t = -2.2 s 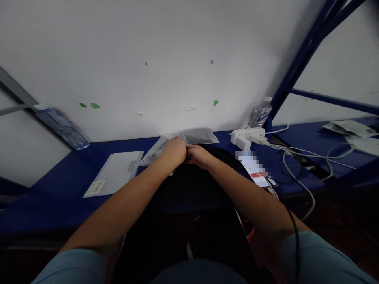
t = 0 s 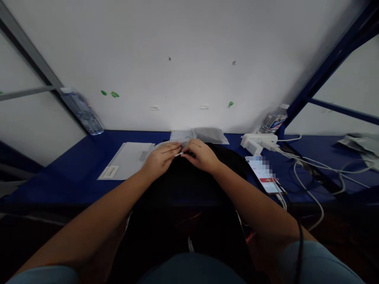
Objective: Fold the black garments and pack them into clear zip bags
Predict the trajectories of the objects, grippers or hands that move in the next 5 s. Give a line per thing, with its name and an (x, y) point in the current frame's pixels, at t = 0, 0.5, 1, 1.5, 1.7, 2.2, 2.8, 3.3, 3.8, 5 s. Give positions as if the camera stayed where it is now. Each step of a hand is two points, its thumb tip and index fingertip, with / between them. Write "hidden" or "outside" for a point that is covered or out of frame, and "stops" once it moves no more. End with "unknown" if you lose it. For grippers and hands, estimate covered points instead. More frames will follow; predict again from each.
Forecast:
frosted clear zip bag: (168, 147) (169, 147) (167, 147) (168, 148) (172, 147) (179, 146) (181, 148) (181, 146) (182, 148) (178, 147)
left hand: (176, 155)/(184, 149) (175, 156)/(184, 151) (177, 157)/(185, 151) (176, 158)/(186, 154) (173, 155)/(182, 150) (176, 156)/(182, 150) (178, 155)/(180, 155) (176, 156)/(181, 156) (176, 155)/(180, 156) (174, 154)/(176, 154)
right hand: (182, 154)/(184, 154) (191, 161)/(177, 158) (182, 158)/(182, 155) (183, 155)/(184, 158) (182, 157)/(183, 148) (192, 151)/(185, 143) (189, 154)/(187, 143) (195, 150)/(192, 149) (196, 157)/(198, 151) (184, 153)/(185, 155)

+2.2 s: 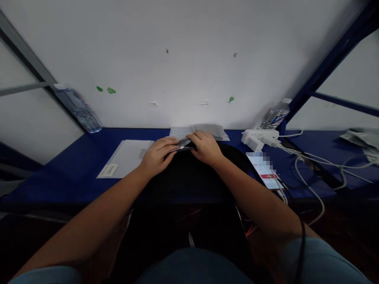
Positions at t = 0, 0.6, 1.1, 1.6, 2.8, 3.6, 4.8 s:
left hand: (176, 153)/(182, 147) (178, 153)/(180, 152) (177, 154)/(181, 154) (177, 153)/(180, 153) (174, 152)/(176, 151) (171, 150)/(172, 152) (176, 150)/(177, 152)
right hand: (192, 148)/(186, 140) (190, 151)/(187, 140) (195, 148)/(192, 146) (197, 154)/(199, 148) (184, 150)/(185, 152) (186, 148)/(187, 150) (184, 151)/(183, 152)

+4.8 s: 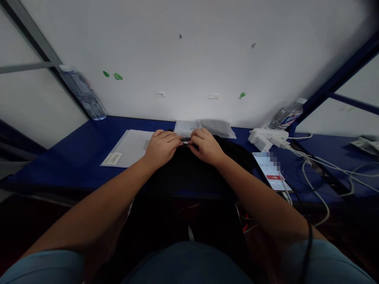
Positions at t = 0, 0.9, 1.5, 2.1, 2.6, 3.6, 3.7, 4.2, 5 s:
frosted clear zip bag: (184, 139) (183, 139) (182, 138) (184, 138) (178, 139) (172, 139) stops
left hand: (182, 143)/(182, 145) (184, 145)/(184, 147) (184, 147)/(185, 148) (178, 141)/(181, 142) (184, 143)/(185, 145) (191, 144)/(193, 142) (190, 143)/(192, 141) (189, 145)/(189, 145) (188, 145)/(189, 147)

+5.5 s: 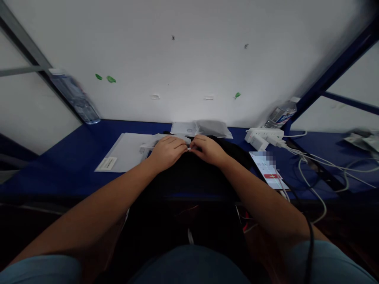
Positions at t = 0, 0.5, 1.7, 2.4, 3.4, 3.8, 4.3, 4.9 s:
left hand: (187, 149)/(186, 149) (185, 147)/(185, 148) (185, 148)/(181, 148) (183, 147)/(182, 149) (181, 146)/(181, 146) (181, 146)/(180, 148) (181, 145)/(179, 148) (175, 149)/(183, 136)

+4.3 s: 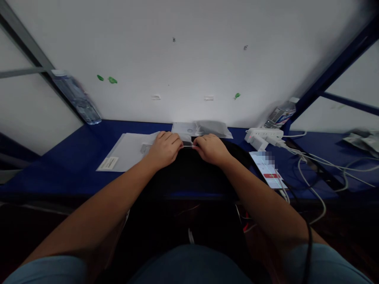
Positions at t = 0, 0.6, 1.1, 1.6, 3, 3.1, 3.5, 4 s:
frosted clear zip bag: (171, 142) (172, 141) (184, 128) (215, 124) (212, 121) stops
small folded black garment: (185, 143) (183, 143) (190, 131) hidden hidden hidden hidden hidden
left hand: (182, 145)/(180, 147) (176, 149)/(184, 136) (182, 132)/(189, 123) (218, 124)/(222, 118) (180, 161)/(180, 148) stops
right hand: (193, 146)/(194, 145) (194, 154)/(195, 149) (193, 157)/(196, 140) (193, 156)/(195, 140) (212, 164)/(211, 150) (214, 164)/(213, 151) (225, 161)/(231, 146) (228, 161)/(234, 148)

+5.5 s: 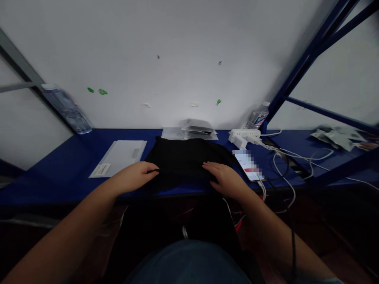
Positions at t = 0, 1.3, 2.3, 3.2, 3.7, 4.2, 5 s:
left hand: (158, 175)/(161, 176) (161, 137)/(160, 132) (158, 158)/(168, 149) (166, 168)/(174, 158) (170, 162)/(176, 156) (169, 161)/(176, 153) (171, 162)/(173, 153)
right hand: (212, 181)/(201, 167) (201, 142)/(203, 138) (200, 157)/(193, 146) (210, 166)/(194, 156) (209, 155)/(210, 143) (217, 158)/(221, 148) (224, 157)/(232, 148)

